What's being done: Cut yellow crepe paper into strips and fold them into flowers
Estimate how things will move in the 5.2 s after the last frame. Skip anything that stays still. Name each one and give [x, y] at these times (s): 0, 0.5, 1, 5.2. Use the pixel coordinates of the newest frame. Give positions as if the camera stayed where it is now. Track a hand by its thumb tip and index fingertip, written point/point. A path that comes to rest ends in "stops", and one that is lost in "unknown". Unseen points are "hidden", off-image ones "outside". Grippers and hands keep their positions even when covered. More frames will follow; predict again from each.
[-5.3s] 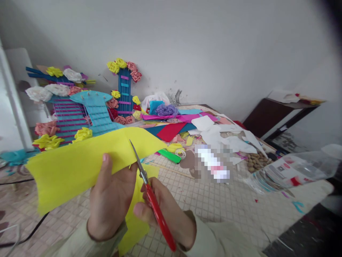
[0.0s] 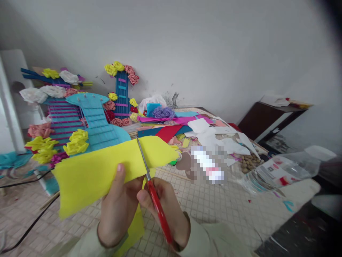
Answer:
red and yellow scissors: [152, 189] [155, 186] [173, 168] [178, 154]
stack of yellow crepe paper: hidden [112, 163] [102, 169] [119, 200]
right hand: [137, 194]/[147, 197] [143, 178]/[150, 193] [170, 156]/[166, 169] unknown

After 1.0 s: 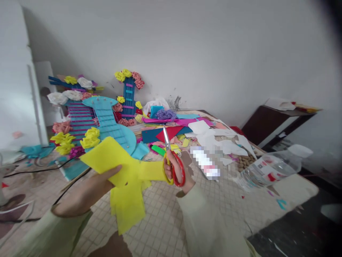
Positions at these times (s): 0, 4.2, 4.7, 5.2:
red and yellow scissors: [171, 161] [178, 152] stops
stack of yellow crepe paper: [111, 161] [124, 190] stops

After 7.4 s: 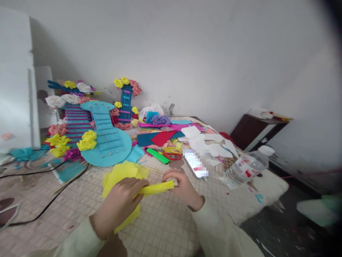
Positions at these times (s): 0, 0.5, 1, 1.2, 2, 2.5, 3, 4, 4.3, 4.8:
stack of yellow crepe paper: [152, 188] [160, 195] [163, 193] [164, 194] [165, 195] [165, 193] [153, 190] [159, 185] [141, 194] [140, 192]
yellow crepe paper sheet: hidden hidden hidden hidden hidden hidden [120, 187] [118, 181] [124, 192] hidden
left hand: [144, 192]/[150, 186] [150, 197]/[151, 187] [155, 196]/[155, 189] [158, 202]/[154, 184] [158, 201]/[157, 186] [155, 197]/[157, 193] [146, 198]/[145, 206] [114, 175]/[112, 161] [125, 187]/[130, 181] [133, 196]/[127, 175]
right hand: [162, 187]/[164, 182] [172, 195]/[172, 186] [174, 197]/[174, 183] [172, 199]/[172, 189] [171, 198]/[174, 193] [172, 198]/[174, 192] [162, 194]/[158, 184] [164, 181]/[160, 177] [146, 189]/[143, 186] [144, 188]/[142, 183]

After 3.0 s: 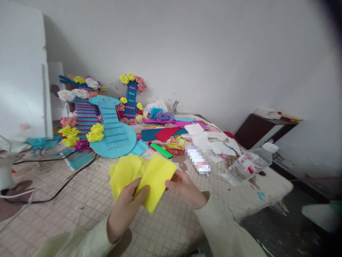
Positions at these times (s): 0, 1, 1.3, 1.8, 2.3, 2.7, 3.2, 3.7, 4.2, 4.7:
stack of yellow crepe paper: [156, 181] [162, 176] [144, 182] [143, 180] [159, 182] [168, 175] [152, 182] [148, 179] [150, 180] [170, 169]
yellow crepe paper sheet: hidden hidden hidden hidden [127, 171] [128, 174] [131, 178] hidden hidden hidden
left hand: [150, 186]/[148, 194] [120, 164]/[118, 152] [130, 174]/[134, 170] [138, 183]/[133, 164] [133, 186]/[133, 175] [123, 176]/[122, 169] [130, 176]/[127, 181] [135, 187]/[138, 180] [144, 191]/[145, 182] [118, 176]/[119, 176]
right hand: [164, 182]/[161, 174] [167, 172]/[162, 169] [150, 177]/[147, 175] [148, 176]/[146, 173] [161, 176]/[160, 172] [171, 169]/[169, 165] [156, 174]/[153, 169] [153, 172]/[152, 171] [154, 178]/[146, 177] [173, 168]/[170, 166]

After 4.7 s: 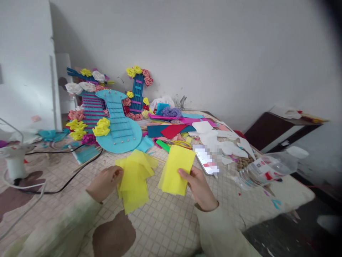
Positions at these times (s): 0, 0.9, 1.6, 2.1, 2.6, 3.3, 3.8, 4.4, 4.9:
stack of yellow crepe paper: [177, 170] [178, 171] [147, 163] [154, 156] [154, 157] [153, 157] [165, 147] [161, 157] [154, 162]
yellow crepe paper sheet: [131, 175] [133, 175] [129, 169] [144, 158] hidden hidden hidden hidden hidden
yellow crepe paper sheet: hidden hidden hidden hidden hidden hidden [139, 164] [145, 159] [143, 166]
left hand: [123, 172]/[124, 172] [125, 186]/[131, 182] [127, 147]/[126, 152] [148, 156]/[148, 156] [148, 152]/[151, 152] [151, 151]/[153, 149] [135, 160]/[140, 152] [137, 150]/[139, 156] [142, 151]/[143, 156]
right hand: [180, 169]/[177, 166] [181, 170]/[178, 166] [150, 167]/[145, 157] [155, 158]/[152, 154] [155, 159]/[152, 154] [155, 155]/[154, 151] [168, 145]/[167, 142] [165, 154]/[161, 150] [157, 161]/[153, 157]

